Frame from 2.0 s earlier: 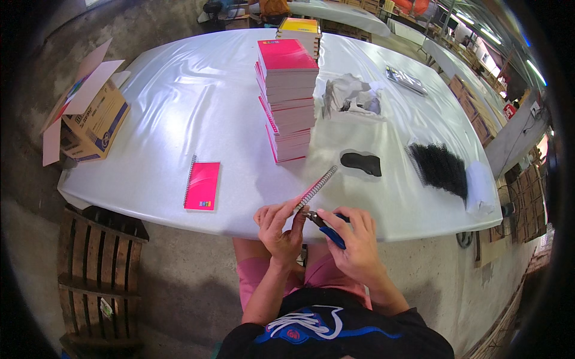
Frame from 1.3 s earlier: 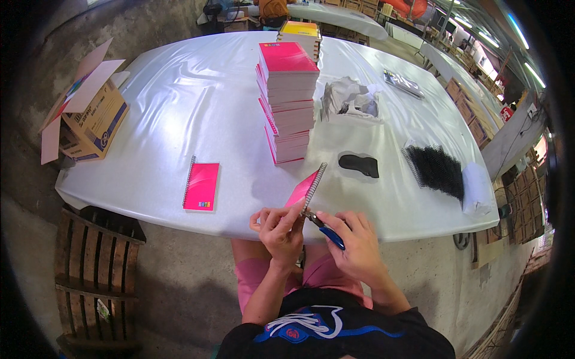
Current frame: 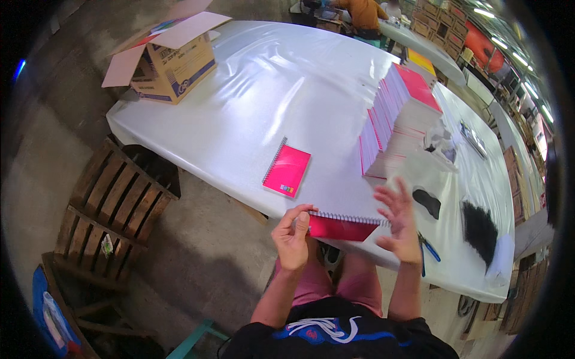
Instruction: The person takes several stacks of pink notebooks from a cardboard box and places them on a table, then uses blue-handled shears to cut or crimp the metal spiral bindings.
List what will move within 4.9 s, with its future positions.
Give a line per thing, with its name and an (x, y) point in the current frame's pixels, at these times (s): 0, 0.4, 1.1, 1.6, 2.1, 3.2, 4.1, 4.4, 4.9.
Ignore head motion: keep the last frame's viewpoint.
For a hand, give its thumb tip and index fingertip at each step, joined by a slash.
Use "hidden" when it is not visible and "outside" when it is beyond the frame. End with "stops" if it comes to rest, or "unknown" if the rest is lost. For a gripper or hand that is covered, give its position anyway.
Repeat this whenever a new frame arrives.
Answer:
black rubber pad: (427, 203) (427, 203) (427, 203) (427, 203) (427, 203) (427, 203) (427, 203) (425, 200) (418, 251)
pink notebook: (341, 228) (297, 167) (292, 171) stops
pink notebook: (417, 87) (417, 87) (417, 87) (454, 85) (391, 238) (385, 227) (388, 228) stops
black spiral coil: hidden hidden hidden hidden hidden (411, 236) (415, 241) (411, 247) (398, 244)
left hand: (309, 213)/(312, 204) (273, 152)/(260, 132) (286, 196)/(277, 177) (308, 187)/(279, 148) (396, 251)/(382, 231) (393, 236)/(384, 224) (393, 239)/(386, 224) (395, 242)/(383, 224) (388, 244)/(380, 226)
right hand: (377, 238)/(399, 179) (309, 159)/(321, 134) (447, 80)/(459, 73) (450, 112)/(456, 104) (444, 228)/(451, 216) (406, 237)/(407, 230) (411, 240)/(408, 229) (430, 212)/(428, 194) (412, 239)/(404, 230)

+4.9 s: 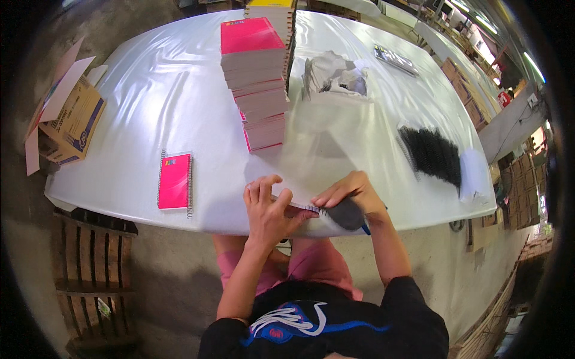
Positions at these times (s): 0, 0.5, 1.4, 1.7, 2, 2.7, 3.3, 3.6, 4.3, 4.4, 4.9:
blue-handled shears: (367, 229) (367, 229) (367, 229) (367, 229) (347, 204) (295, 236) (339, 212) stops
black rubber pad: (345, 213) (311, 182) (296, 174) (345, 160) stops
pink notebook: (292, 206) (293, 203) (299, 205) (296, 206) (290, 182) (277, 181) (210, 192) (177, 170) (183, 176) (177, 180) (173, 180)
pink notebook: (251, 36) (251, 36) (251, 36) (251, 36) (251, 36) (251, 36) (251, 36) (251, 36) (251, 36) (251, 36) (271, 27)
black spiral coil: (319, 211) (327, 209) (308, 201) (304, 197) (296, 176) (291, 177) (189, 178) (158, 162) (166, 173) (161, 175) (157, 176)
left hand: (308, 214)/(287, 200) (309, 211)/(281, 198) (305, 205)/(266, 179) (279, 191)/(274, 190) (289, 194)/(277, 180) (281, 206)/(276, 195) (181, 221)/(175, 210) (163, 196)/(155, 188) (184, 207)/(171, 193) (177, 211)/(160, 197) (182, 191)/(167, 178)
right hand: (335, 200)/(319, 194) (322, 192)/(307, 186) (310, 176)/(298, 166) (367, 187)/(383, 158) (344, 221)/(350, 198) (299, 250)/(291, 222) (284, 210)/(290, 171) (181, 151)/(178, 137) (186, 158)/(179, 143) (174, 146)/(158, 127) (276, 40)/(302, 29)

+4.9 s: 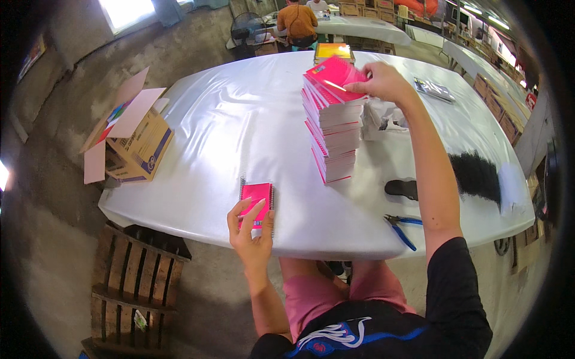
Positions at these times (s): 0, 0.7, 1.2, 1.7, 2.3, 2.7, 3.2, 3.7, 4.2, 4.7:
black rubber pad: (402, 188) (402, 188) (402, 188) (402, 188) (399, 186) (402, 217) (370, 210) (377, 208) (342, 220) (392, 176)
pink notebook: (337, 77) (357, 233) (347, 229) (348, 226) (348, 226) (351, 227) (356, 228) (357, 227) (359, 229) (352, 215)
black spiral coil: hidden hidden (383, 216) (384, 226) (389, 234) (390, 238) (385, 231) (376, 228) (367, 227) (356, 205)
left hand: (273, 213)/(260, 201) (377, 234)/(359, 226) (367, 226)/(352, 223) (372, 228)/(357, 218) (369, 230)/(350, 220) (366, 234)/(351, 220) (367, 233)/(350, 221) (363, 229)/(331, 206) (360, 232)/(327, 208) (340, 215)/(334, 209)
right hand: (345, 90)/(361, 79) (433, 174)/(436, 170) (389, 214)/(382, 209) (382, 227)/(375, 220) (397, 205)/(389, 192) (394, 221)/(387, 215) (382, 213)/(370, 208) (372, 210)/(360, 203) (352, 215)/(340, 210) (395, 238)/(403, 213)

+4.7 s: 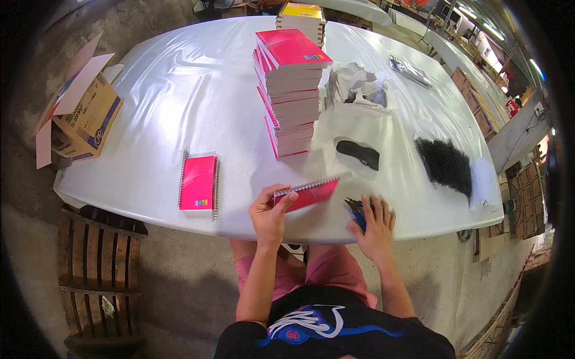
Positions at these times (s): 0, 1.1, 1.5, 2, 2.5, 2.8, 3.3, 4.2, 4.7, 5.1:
blue-handled shears: (358, 213) (332, 219) (352, 208) stops
pink notebook: (308, 195) (283, 200) (237, 206) (183, 187) (206, 179) (198, 182) stops
pink notebook: (293, 47) (293, 47) (293, 47) (293, 47) (293, 47) (293, 47) (296, 47) (281, 210) (285, 211) (290, 210)
black spiral coil: (313, 184) (286, 185) (232, 185) (199, 176) (225, 185) (216, 187) stops
left hand: (294, 195)/(287, 187) (262, 200)/(247, 189) (197, 218)/(196, 201) (143, 191)/(130, 179) (206, 207)/(191, 193) (204, 211)/(181, 192) (199, 202)/(180, 191) (280, 211)/(286, 205) (310, 205)/(290, 201) (312, 207)/(289, 201)
right hand: (356, 221)/(366, 196) (328, 228)/(330, 205) (262, 206)/(268, 166) (183, 167)/(174, 133) (214, 167)/(224, 150) (200, 167)/(202, 142) (304, 51)/(317, 55) (415, 162)/(421, 145) (425, 150)/(424, 133) (337, 205)/(333, 196)

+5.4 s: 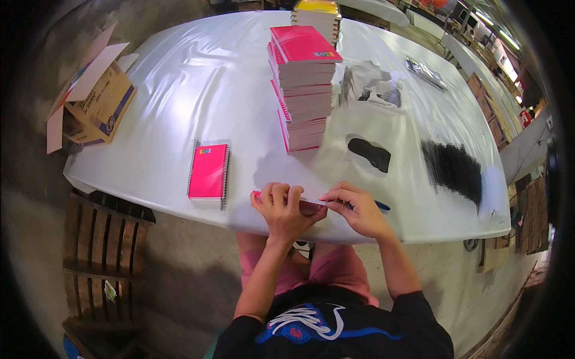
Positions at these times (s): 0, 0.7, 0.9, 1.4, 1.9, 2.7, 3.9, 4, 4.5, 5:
blue-handled shears: (382, 206) (382, 206) (382, 206) (382, 206) (382, 206) (382, 206) (350, 205) (330, 224) (303, 239) (362, 203)
black rubber pad: (369, 154) (369, 154) (369, 154) (345, 219) (333, 192) (315, 195) (386, 165) stops
pink notebook: (296, 203) (304, 204) (306, 205) (306, 208) (305, 207) (309, 206) (303, 186) (299, 186) (290, 181) (244, 195)
black spiral coil: (339, 204) (345, 204) (347, 214) (329, 210) (331, 212) (329, 208) (307, 182) (305, 181) (300, 178) (235, 185)
left hand: (322, 206)/(299, 192) (322, 209)/(307, 192) (323, 211)/(305, 195) (325, 215)/(298, 201) (324, 214)/(298, 200) (318, 210)/(281, 184) (297, 198)/(287, 184) (294, 202)/(285, 188) (293, 207)/(284, 197) (217, 206)/(199, 194)
right hand: (330, 208)/(324, 201) (342, 208)/(340, 194) (350, 190)/(347, 179) (345, 208)/(337, 206) (347, 197)/(333, 193) (321, 194)/(312, 187) (344, 224)/(350, 199) (321, 238)/(325, 208) (306, 250)/(298, 223) (304, 208)/(319, 166)

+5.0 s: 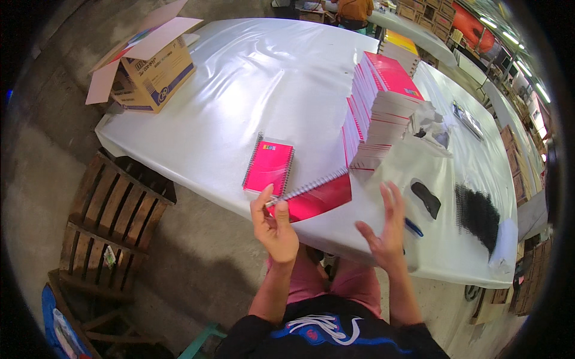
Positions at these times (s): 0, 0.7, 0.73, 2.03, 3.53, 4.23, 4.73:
black rubber pad: (426, 198) (426, 198) (426, 198) (426, 198) (426, 198) (422, 189) (377, 210)
pink notebook: (313, 197) (268, 168) (268, 167) (278, 164) stops
pink notebook: (394, 75) (394, 75) (394, 75) (353, 192) (344, 211) (354, 217) (350, 220)
black spiral coil: (310, 186) (253, 158) (254, 157) (263, 156) stops
left hand: (282, 202)/(265, 187) (263, 193)/(250, 176) (264, 193)/(251, 175) (347, 190)/(350, 176) (368, 221)/(356, 205) (366, 226)/(352, 207) (357, 230)/(348, 211)
right hand: (358, 221)/(381, 187) (279, 148)/(281, 141) (280, 147)/(282, 140) (401, 200)/(412, 177) (379, 220)/(373, 210) (429, 206)/(427, 190) (384, 220)/(374, 211)

